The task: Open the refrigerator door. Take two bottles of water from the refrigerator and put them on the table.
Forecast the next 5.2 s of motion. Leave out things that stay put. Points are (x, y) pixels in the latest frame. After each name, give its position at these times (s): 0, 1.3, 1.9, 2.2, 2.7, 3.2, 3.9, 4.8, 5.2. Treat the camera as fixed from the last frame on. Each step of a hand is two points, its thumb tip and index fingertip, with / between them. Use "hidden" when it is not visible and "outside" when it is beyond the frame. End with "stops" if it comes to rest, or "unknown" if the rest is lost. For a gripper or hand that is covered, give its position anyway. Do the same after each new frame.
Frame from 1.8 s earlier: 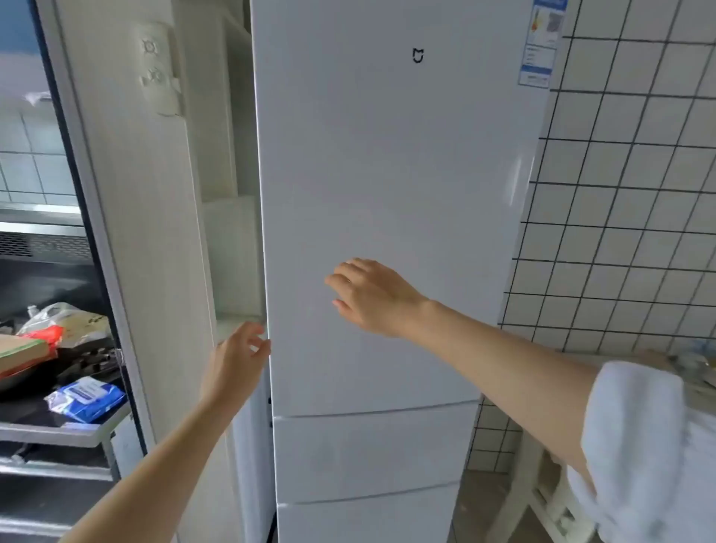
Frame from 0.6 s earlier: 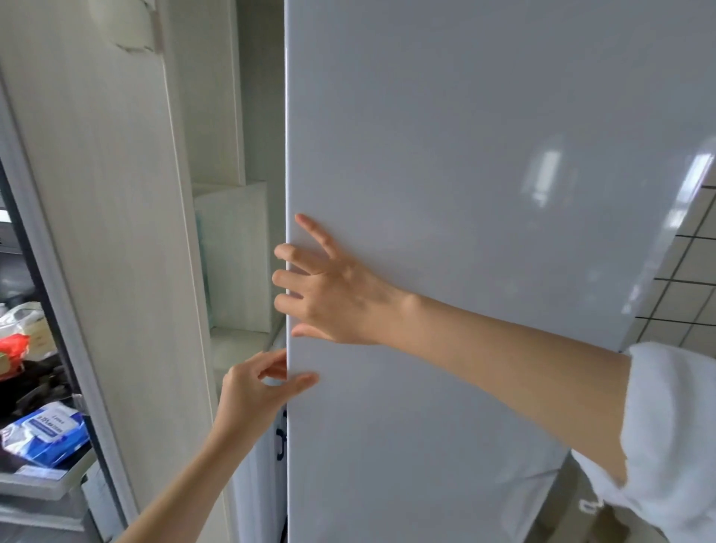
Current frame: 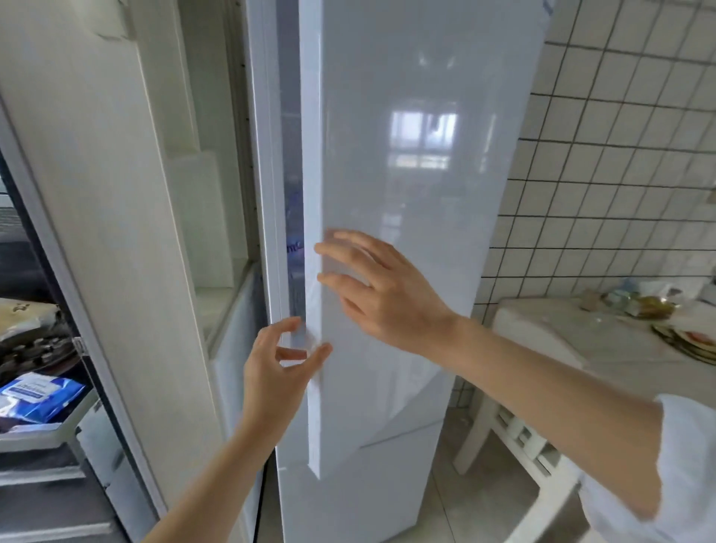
white refrigerator door: (408, 213) (553, 243) (532, 229) (546, 224) (567, 245) stops
white-capped red-label water bottle: hidden (394, 222) (394, 222) (394, 222) (394, 222) (394, 222) (394, 222) (399, 218) (409, 218)
left hand: (329, 345)/(304, 322) outside outside outside (553, 329)/(550, 310) (385, 280)/(385, 270) (382, 233)/(363, 209) (386, 231)/(367, 211) (391, 225)/(367, 202)
right hand: (346, 279)/(332, 273) outside outside outside (639, 297)/(628, 272) (432, 254)/(434, 242) (393, 223)/(404, 219) (389, 225)/(400, 217) (399, 222)/(411, 216)

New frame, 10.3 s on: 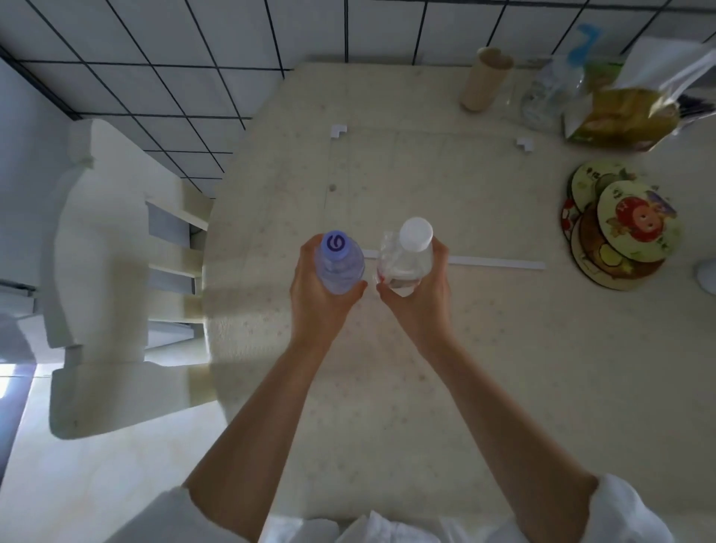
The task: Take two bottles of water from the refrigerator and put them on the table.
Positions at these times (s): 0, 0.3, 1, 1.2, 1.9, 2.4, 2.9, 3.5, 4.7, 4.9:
left hand: (368, 280)/(336, 242) (349, 291)/(331, 250) outside outside outside outside outside outside outside outside
right hand: (375, 280)/(421, 237) (389, 297)/(421, 262) outside outside outside outside outside outside outside outside

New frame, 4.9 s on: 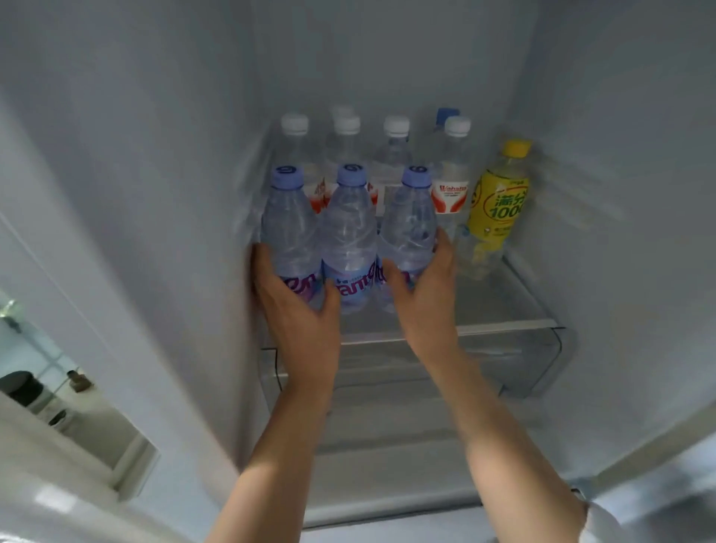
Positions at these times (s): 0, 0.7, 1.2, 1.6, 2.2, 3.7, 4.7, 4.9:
purple-capped Ganten water bottle: (291, 238) (289, 243) (286, 271) (325, 314) outside hidden outside outside
purple-capped Ganten water bottle: (407, 235) (407, 236) (426, 244) (435, 317) outside hidden hidden hidden
left hand: (330, 282)/(262, 251) (327, 276)/(264, 252) (341, 296)/(263, 270) (380, 386)/(292, 338) outside unknown
right hand: (387, 262)/(430, 228) (382, 258)/(422, 226) (407, 273)/(449, 237) (403, 379)/(467, 325) outside unknown

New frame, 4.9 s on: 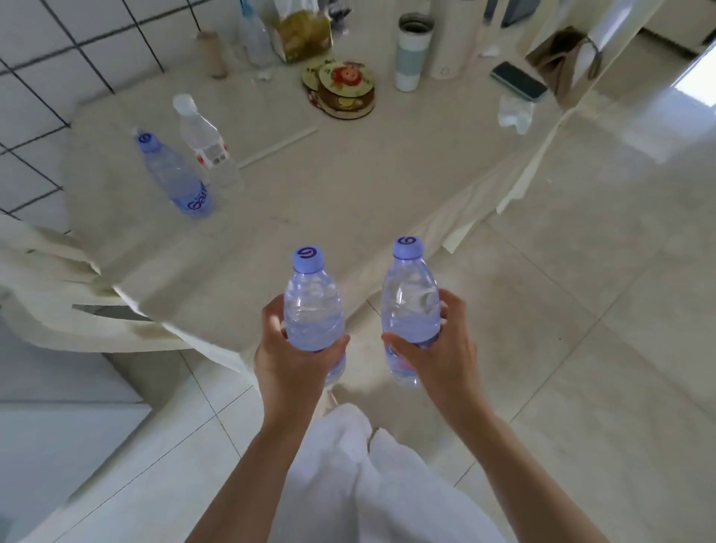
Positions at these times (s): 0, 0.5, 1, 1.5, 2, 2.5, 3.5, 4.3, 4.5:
purple-capped Ganten water bottle: (314, 313) (276, 204) (261, 148) (259, 149) (260, 158) (260, 156) (260, 156) hidden hidden
purple-capped Ganten water bottle: (411, 309) (350, 197) (312, 144) (301, 146) (305, 152) (298, 150) (298, 150) hidden hidden
left hand: (344, 337)/(298, 303) (301, 205)/(257, 186) (282, 139)/(243, 127) (277, 130)/(246, 115) (277, 137)/(244, 128) (271, 141)/(247, 143) (314, 538)/(308, 532) outside outside
right hand: (385, 340)/(424, 299) (324, 198)/(345, 153) (295, 135)/(307, 102) (287, 124)/(297, 92) (290, 129)/(298, 101) (305, 135)/(310, 110) (308, 489)/(282, 485) outside outside

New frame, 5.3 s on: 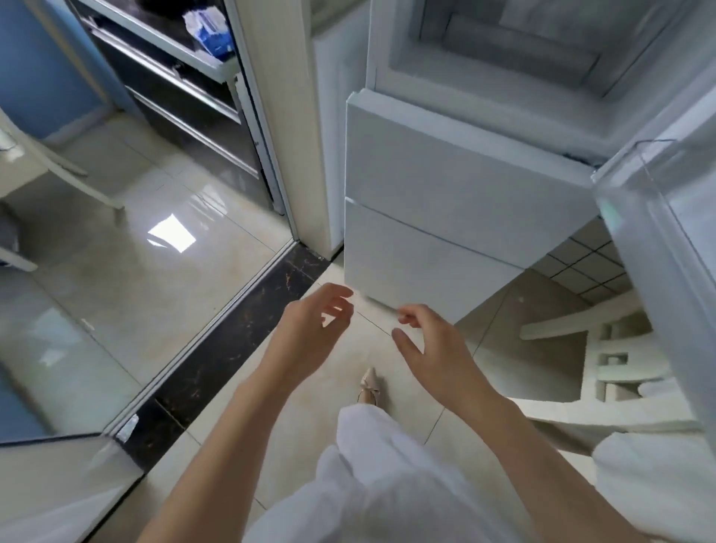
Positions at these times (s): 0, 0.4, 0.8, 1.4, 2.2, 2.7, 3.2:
left hand: (345, 310)/(353, 295) (391, 158)/(400, 148) (428, 32)/(436, 20) outside outside outside outside
right hand: (393, 329)/(395, 307) (445, 163)/(449, 152) (482, 41)/(492, 28) outside outside outside outside

